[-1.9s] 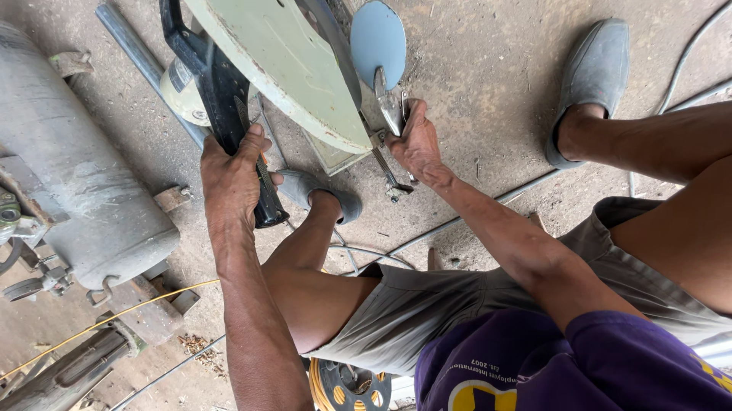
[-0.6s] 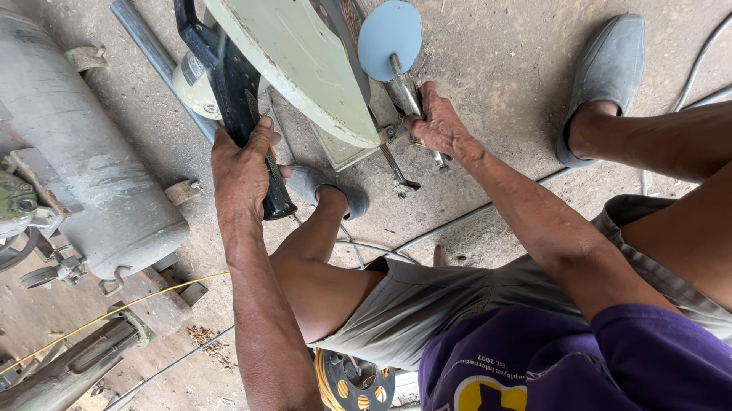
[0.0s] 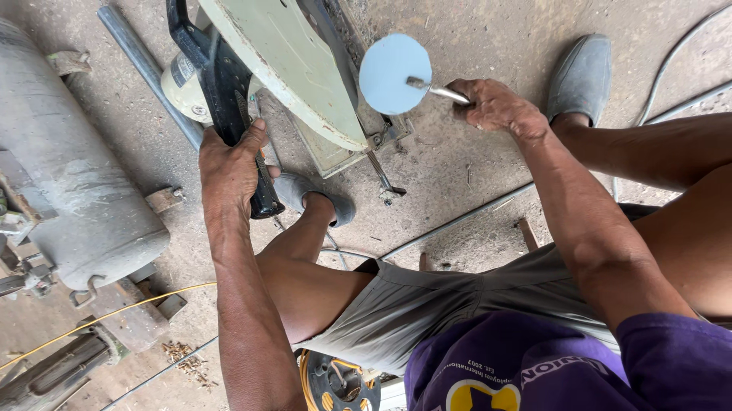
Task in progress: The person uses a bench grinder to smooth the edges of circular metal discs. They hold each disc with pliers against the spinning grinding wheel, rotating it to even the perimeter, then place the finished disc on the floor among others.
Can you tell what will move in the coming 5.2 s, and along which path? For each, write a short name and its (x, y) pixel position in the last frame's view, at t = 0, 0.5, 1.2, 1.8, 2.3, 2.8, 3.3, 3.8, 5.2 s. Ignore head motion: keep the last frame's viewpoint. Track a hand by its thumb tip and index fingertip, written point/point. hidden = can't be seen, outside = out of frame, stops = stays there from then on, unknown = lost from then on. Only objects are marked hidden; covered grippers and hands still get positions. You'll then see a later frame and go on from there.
light blue metal disc: (395, 74) (378, 51) (376, 71) (373, 63) outside outside (388, 34) (371, 55) (372, 53)
silver locking pliers: (448, 94) (416, 78) (425, 75) (421, 68) outside outside (429, 59) (412, 62) (382, 106)
left hand: (263, 119)/(248, 127) (261, 120)/(245, 129) (254, 123)/(241, 131) (255, 123)/(241, 133) (272, 114)/(259, 122) (284, 103)/(270, 118) (265, 118)/(251, 125) (260, 131)/(241, 132) (266, 142)/(248, 152)
right hand: (449, 114)/(446, 102) (422, 98)/(424, 87) (436, 89)/(429, 76) (437, 86)/(430, 73) (466, 5)/outside outside (447, 69)/(427, 54) (429, 74)/(420, 63) (376, 127)/(381, 110)

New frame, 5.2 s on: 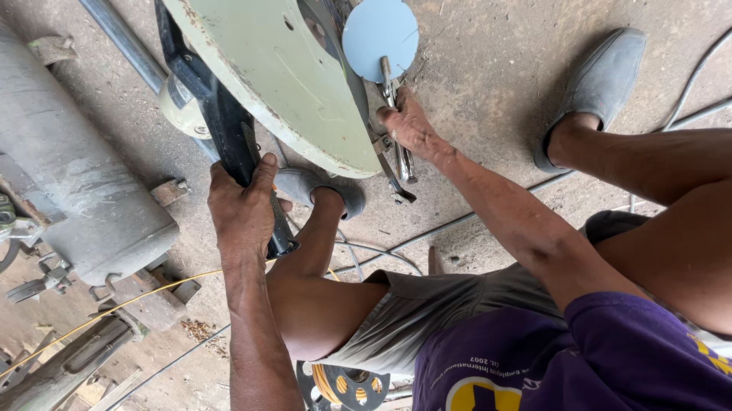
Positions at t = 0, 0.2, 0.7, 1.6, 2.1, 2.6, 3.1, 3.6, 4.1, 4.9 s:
light blue metal disc: (380, 39) (384, 48) (386, 54) (380, 44) (384, 55) (389, 69) (390, 70) (398, 83) (394, 43) (376, 50)
silver locking pliers: (390, 97) (398, 104) (419, 94) (407, 88) (427, 82) (441, 68) (441, 60) (447, 62) (445, 33) (395, 96)
right hand: (383, 120)/(389, 101) (394, 123)/(397, 109) (417, 121)/(415, 108) (410, 114)/(412, 103) (429, 108)/(429, 102) (457, 92)/(455, 72) (465, 81)/(453, 55) (466, 77)/(451, 53) (454, 47)/(462, 34) (387, 116)/(388, 111)

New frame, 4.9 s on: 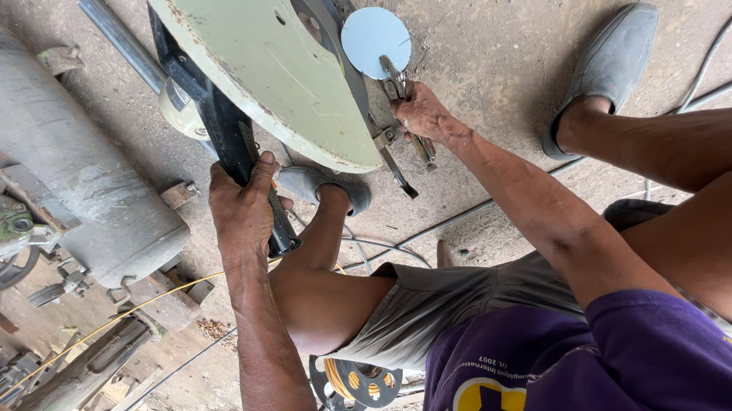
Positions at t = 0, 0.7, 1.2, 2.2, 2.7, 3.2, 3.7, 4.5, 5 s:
light blue metal disc: (376, 42) (394, 105) (374, 65) (415, 58) (417, 43) (377, 71) (390, 81) (377, 74) (429, 46)
silver locking pliers: (398, 88) (445, 108) (402, 102) (450, 89) (435, 98) (405, 111) (428, 120) (408, 118) (465, 91)
left hand: (269, 151)/(254, 158) (266, 142)/(249, 146) (270, 139)/(253, 145) (275, 128)/(260, 138) (276, 127)/(261, 136) (270, 135)/(253, 141) (271, 129)/(252, 137) (276, 124)/(261, 138) (285, 113)/(267, 126)
right hand: (390, 109)/(391, 104) (447, 137)/(443, 115) (400, 131)/(410, 94) (453, 116)/(457, 80) (433, 99)/(426, 97) (404, 113)/(400, 118) (417, 144)/(417, 129) (401, 145)/(403, 118) (457, 127)/(457, 97)

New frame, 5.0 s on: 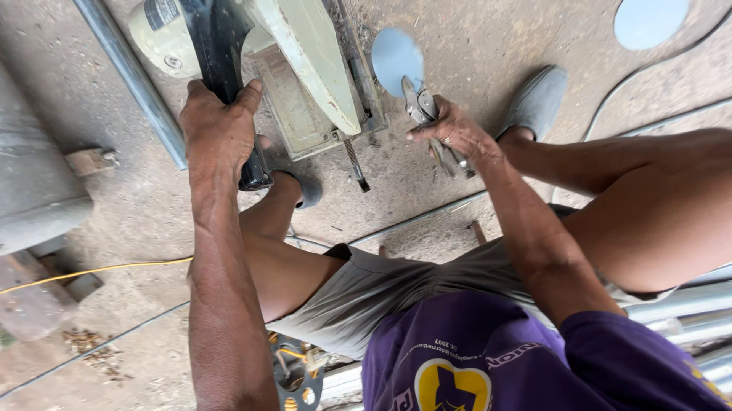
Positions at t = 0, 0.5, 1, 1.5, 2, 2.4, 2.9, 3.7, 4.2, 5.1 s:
light blue metal disc: (397, 62) (391, 41) (364, 47) (354, 55) (351, 44) (355, 52) (378, 57) (357, 52) (353, 54) (355, 66)
silver locking pliers: (422, 108) (388, 96) (355, 105) (354, 112) (345, 101) (347, 107) (376, 113) (345, 107) (340, 107) (368, 120)
left hand: (258, 82)/(234, 92) (259, 83)/(237, 99) (246, 100)/(224, 109) (232, 102)/(210, 107) (233, 105)/(210, 107) (234, 103)/(211, 110) (236, 97)/(213, 104) (235, 103)/(211, 109) (232, 106)/(209, 113) (231, 95)/(208, 100)
right hand: (412, 138)/(415, 113) (374, 102)/(375, 108) (359, 94)/(345, 111) (344, 123)/(355, 118) (338, 110)/(346, 108) (335, 112)/(345, 112) (374, 102)/(366, 120) (356, 95)/(337, 124) (331, 110)/(336, 120) (368, 146)/(374, 127)

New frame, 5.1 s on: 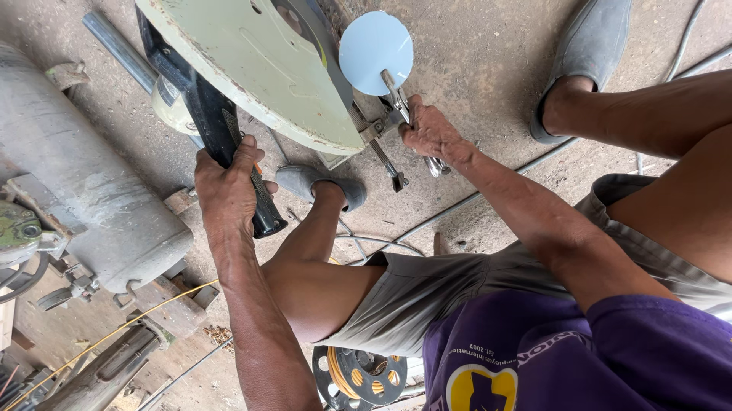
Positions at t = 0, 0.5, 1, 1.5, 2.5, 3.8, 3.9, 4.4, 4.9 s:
light blue metal disc: (375, 53) (371, 42) (370, 46) (377, 43) (373, 51) (377, 30) (369, 23) (359, 22) (357, 30)
silver locking pliers: (400, 104) (398, 93) (406, 89) (421, 77) (423, 61) (430, 42) (416, 53) (383, 77) (394, 74)
right hand: (406, 131)/(409, 109) (409, 122)/(409, 104) (421, 114)/(418, 100) (439, 100)/(433, 89) (446, 78)/(443, 69) (448, 56)/(449, 46) (432, 69)/(435, 61) (393, 105)/(396, 83) (408, 99)/(409, 80)

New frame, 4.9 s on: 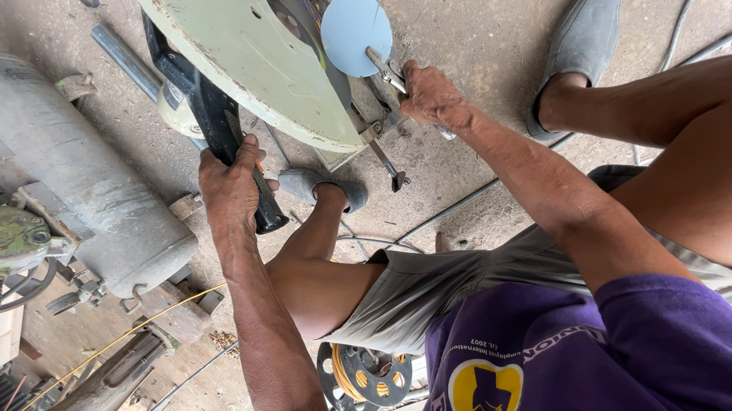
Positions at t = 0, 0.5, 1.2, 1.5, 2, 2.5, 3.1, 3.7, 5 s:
light blue metal disc: (356, 35) (362, 41) (354, 22) (354, 30) (364, 41) (371, 47) (376, 58) (372, 36) (404, 55)
silver locking pliers: (392, 78) (403, 80) (381, 75) (374, 83) (395, 84) (410, 85) (425, 62) (411, 76) (445, 86)
left hand: (253, 136)/(238, 143) (253, 135)/(236, 139) (256, 134)/(243, 141) (258, 134)/(245, 141) (255, 131)/(243, 140) (256, 130)/(241, 138) (255, 127)/(241, 135) (256, 125)/(242, 132) (264, 115)/(252, 129)
right hand: (407, 101)/(407, 83) (419, 100)/(419, 85) (390, 74)/(392, 77) (378, 110)/(382, 98) (413, 111)/(411, 98) (427, 107)/(424, 97) (459, 74)/(446, 61) (415, 87)/(427, 82) (443, 122)/(452, 93)

